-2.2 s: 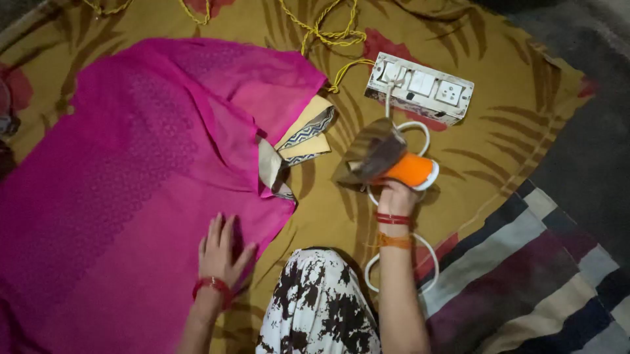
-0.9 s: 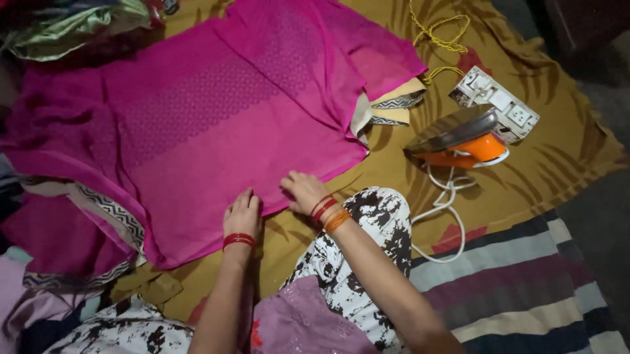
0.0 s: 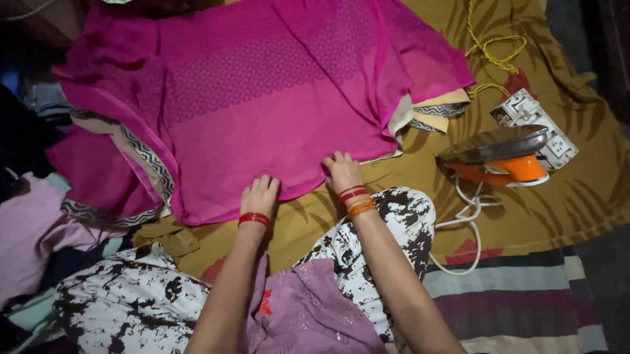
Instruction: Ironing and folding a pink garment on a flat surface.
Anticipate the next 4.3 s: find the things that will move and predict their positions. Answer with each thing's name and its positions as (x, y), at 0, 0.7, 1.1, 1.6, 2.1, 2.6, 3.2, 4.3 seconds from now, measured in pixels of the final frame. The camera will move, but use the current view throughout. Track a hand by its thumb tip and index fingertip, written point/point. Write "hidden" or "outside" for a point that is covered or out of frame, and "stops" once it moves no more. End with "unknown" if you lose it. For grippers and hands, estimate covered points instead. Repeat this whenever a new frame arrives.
pink garment with zigzag border: (256, 103) (258, 102) (269, 86) (267, 101) (257, 97) (255, 89) (267, 101) outside
left hand: (271, 195)/(276, 182) (273, 187)/(271, 176) (261, 156)/(255, 146) (265, 195)/(259, 188) (312, 170)/(305, 151) (273, 158)/(273, 145) (132, 181)/(131, 160) outside
right hand: (329, 177)/(325, 164) (329, 160)/(330, 154) (342, 145)/(342, 138) (330, 168)/(330, 168) (319, 160)/(322, 155) (325, 155)/(318, 142) (361, 160)/(354, 150) outside

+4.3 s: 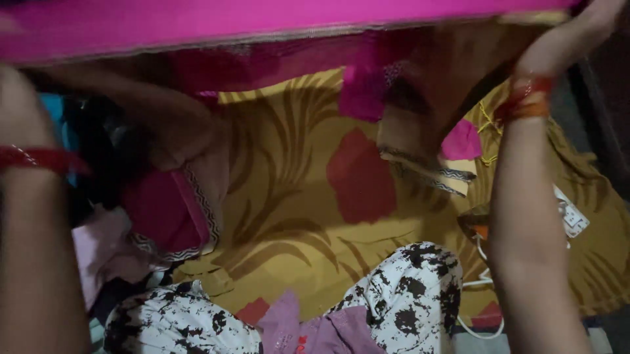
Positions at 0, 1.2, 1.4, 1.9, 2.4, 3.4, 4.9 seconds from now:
pink garment with zigzag border: (285, 39) (298, 160) (295, 157) (290, 159) (290, 155) (296, 162) (290, 170)
left hand: (32, 82)/(36, 60) (204, 267)/(208, 259) (205, 268)/(210, 263) (217, 263)/(221, 251) (243, 252)/(246, 245) (234, 271)/(238, 266) (264, 216)/(249, 197)
right hand: (563, 3)/(552, 9) (452, 207)/(453, 204) (453, 205)/(452, 203) (404, 214)/(406, 209) (339, 241)/(342, 227) (367, 221)/(366, 218) (301, 202)/(307, 175)

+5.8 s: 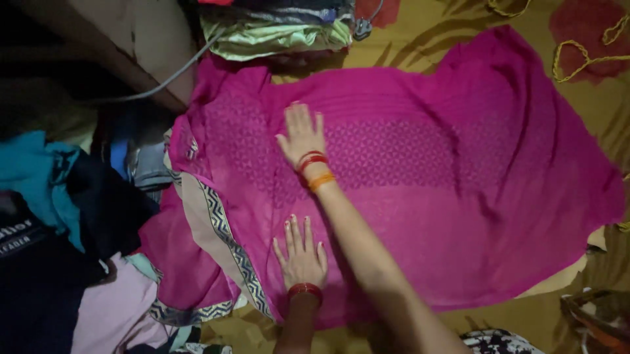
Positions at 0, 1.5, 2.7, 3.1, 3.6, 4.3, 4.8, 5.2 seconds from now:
orange and white iron: (600, 320) (600, 320) (600, 320) (600, 320) outside (561, 231) (471, 225) (462, 176)
left hand: (320, 245)/(304, 217) (319, 252)/(301, 226) (322, 294)/(309, 266) (330, 303)/(322, 274) (416, 302)/(410, 269) (437, 301)/(434, 268) (376, 262)/(363, 233) (374, 266)/(362, 237)
right hand: (280, 137)/(292, 109) (402, 252)/(422, 225) (447, 253)/(484, 239) (534, 265)/(580, 259) outside (606, 272)/(620, 276) (489, 231)/(505, 223) (469, 169)/(488, 171)

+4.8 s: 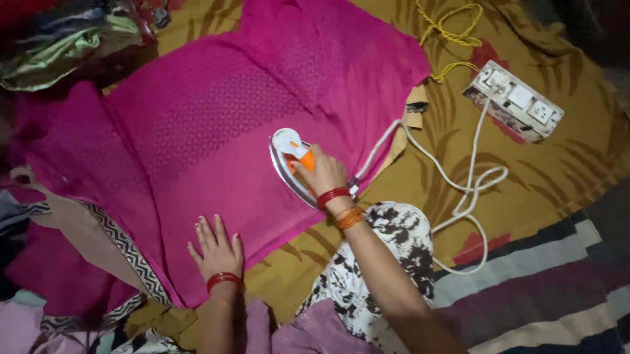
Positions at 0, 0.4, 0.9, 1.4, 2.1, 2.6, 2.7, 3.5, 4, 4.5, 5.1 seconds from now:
orange and white iron: (300, 167) (281, 130) (275, 182) (247, 161) (229, 175) (235, 238) (229, 229) (222, 223) (221, 213) (202, 203) (222, 177)
left hand: (235, 235)/(213, 215) (234, 239)/(212, 219) (214, 242)/(190, 225) (214, 246)/(190, 229) (217, 248)/(191, 232) (227, 264)/(184, 238) (228, 265)/(184, 238) (198, 247)/(192, 223) (198, 240)/(176, 223) (201, 239)/(179, 222) (213, 230)/(189, 213)
right hand: (293, 164)/(307, 152) (265, 122)/(286, 117) (259, 181)/(276, 161) (230, 159)/(249, 146) (208, 176)/(234, 164) (219, 246)/(238, 223) (209, 234)/(229, 212) (207, 220)/(214, 206) (206, 211)/(214, 195) (183, 200)/(195, 181) (208, 169)/(221, 158)

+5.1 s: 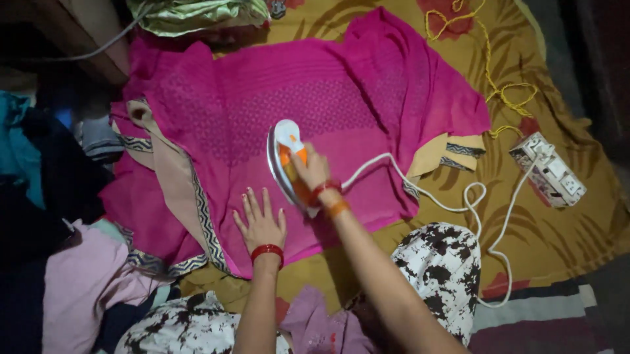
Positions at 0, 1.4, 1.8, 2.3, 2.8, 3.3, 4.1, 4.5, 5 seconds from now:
orange and white iron: (292, 164) (364, 164) (366, 117) (353, 170) (336, 103) (310, 124) (271, 110) (260, 128) (247, 114)
left hand: (279, 210)/(262, 188) (300, 196)/(283, 173) (298, 196)/(281, 174) (297, 197)/(281, 175) (301, 197)/(284, 175) (300, 198)/(283, 175) stops
right hand: (292, 153)/(301, 146) (364, 150)/(375, 150) (363, 103)/(377, 106) (350, 161)/(363, 155) (332, 93)/(347, 91) (307, 118)/(320, 110) (264, 102)/(278, 94) (251, 122)/(268, 112) (237, 107)/(254, 97)

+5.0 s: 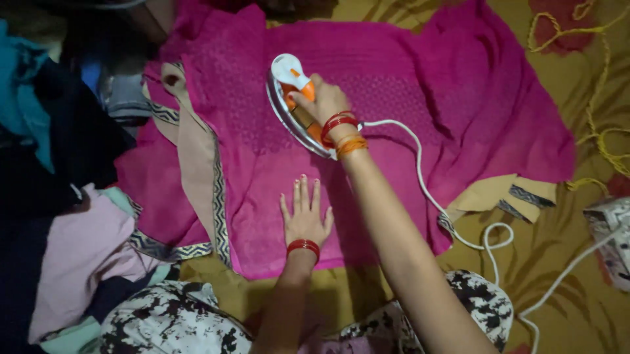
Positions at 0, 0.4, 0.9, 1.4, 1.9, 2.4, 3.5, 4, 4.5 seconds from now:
orange and white iron: (300, 103) (291, 115) (316, 113) (344, 104) (360, 82) (393, 102) (419, 115) (396, 128) (376, 173)
left hand: (329, 208)/(316, 178) (325, 207)/(309, 178) (329, 209)/(313, 181) (329, 205)/(313, 177) (332, 206)/(316, 178) (332, 206)/(316, 178) (333, 205)/(318, 177) (333, 204)/(318, 176) (328, 223)/(317, 193)
right hand: (291, 94)/(312, 85) (283, 108)/(302, 97) (310, 102)/(330, 98) (342, 93)/(362, 91) (356, 67)/(377, 67) (392, 85)/(411, 88) (420, 99)/(437, 104) (397, 111)/(415, 115) (373, 164)/(394, 163)

